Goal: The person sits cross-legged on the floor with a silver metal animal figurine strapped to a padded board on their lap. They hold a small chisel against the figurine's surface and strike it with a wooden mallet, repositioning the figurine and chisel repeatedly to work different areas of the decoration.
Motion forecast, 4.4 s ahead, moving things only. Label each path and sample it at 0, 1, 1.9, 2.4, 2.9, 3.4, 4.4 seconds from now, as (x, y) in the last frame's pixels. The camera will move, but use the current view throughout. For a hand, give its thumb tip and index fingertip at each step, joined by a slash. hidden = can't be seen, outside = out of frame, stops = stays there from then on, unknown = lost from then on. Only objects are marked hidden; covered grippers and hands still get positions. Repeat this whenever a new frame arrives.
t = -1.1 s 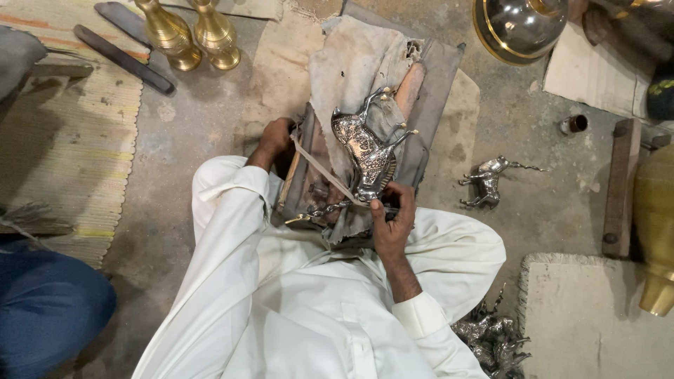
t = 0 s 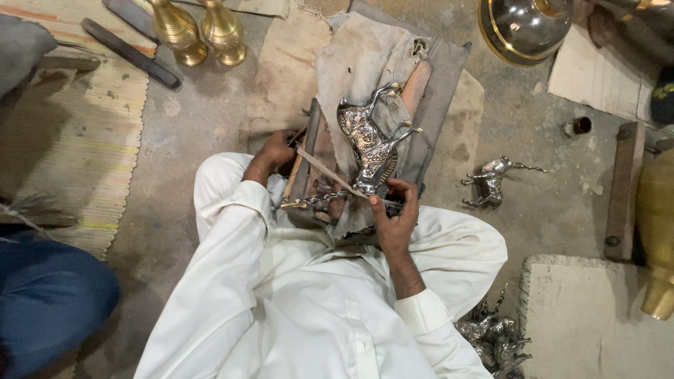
small chisel with brown handle: (298, 136) (297, 128) (303, 215) (308, 182) (324, 156) (377, 147) (387, 153)
long dark wooden mallet stick: hidden hidden hidden hidden (405, 283) (460, 236) (513, 136)
left hand: (308, 147)/(302, 133) (306, 133)/(302, 123) (316, 226)/(315, 208) (293, 200)/(321, 175) (340, 175)/(331, 150) (388, 171)/(378, 152) (386, 168)/(381, 153)
right hand: (371, 196)/(390, 183) (371, 197)/(388, 185) (364, 214)/(370, 212) (385, 217)/(395, 211) (387, 262)/(405, 241) (448, 236)/(441, 226) (502, 148)/(501, 122)

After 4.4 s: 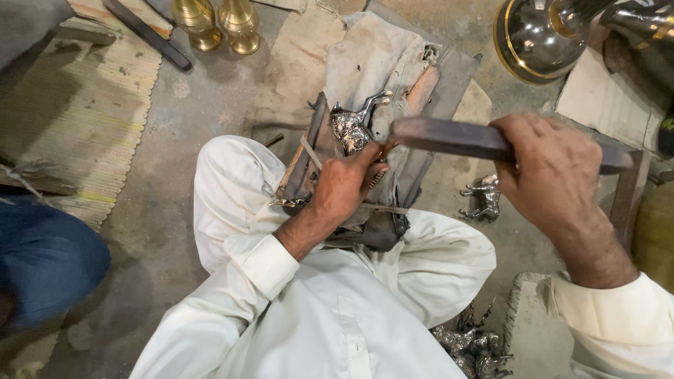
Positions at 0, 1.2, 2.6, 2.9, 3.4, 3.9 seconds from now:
long dark wooden mallet stick: (510, 144) (522, 151) (514, 140) (503, 128) (503, 136) (504, 139)
left hand: (383, 165)/(380, 151) (383, 167)/(376, 152) (376, 169)/(370, 152) (373, 170)/(372, 154) (374, 174)/(367, 158) (374, 173)/(365, 157)
right hand: (498, 156)/(499, 129) (504, 154)/(509, 131) (498, 146)/(495, 123) (493, 144)/(489, 119) (492, 143)/(491, 118) (488, 146)/(483, 122)

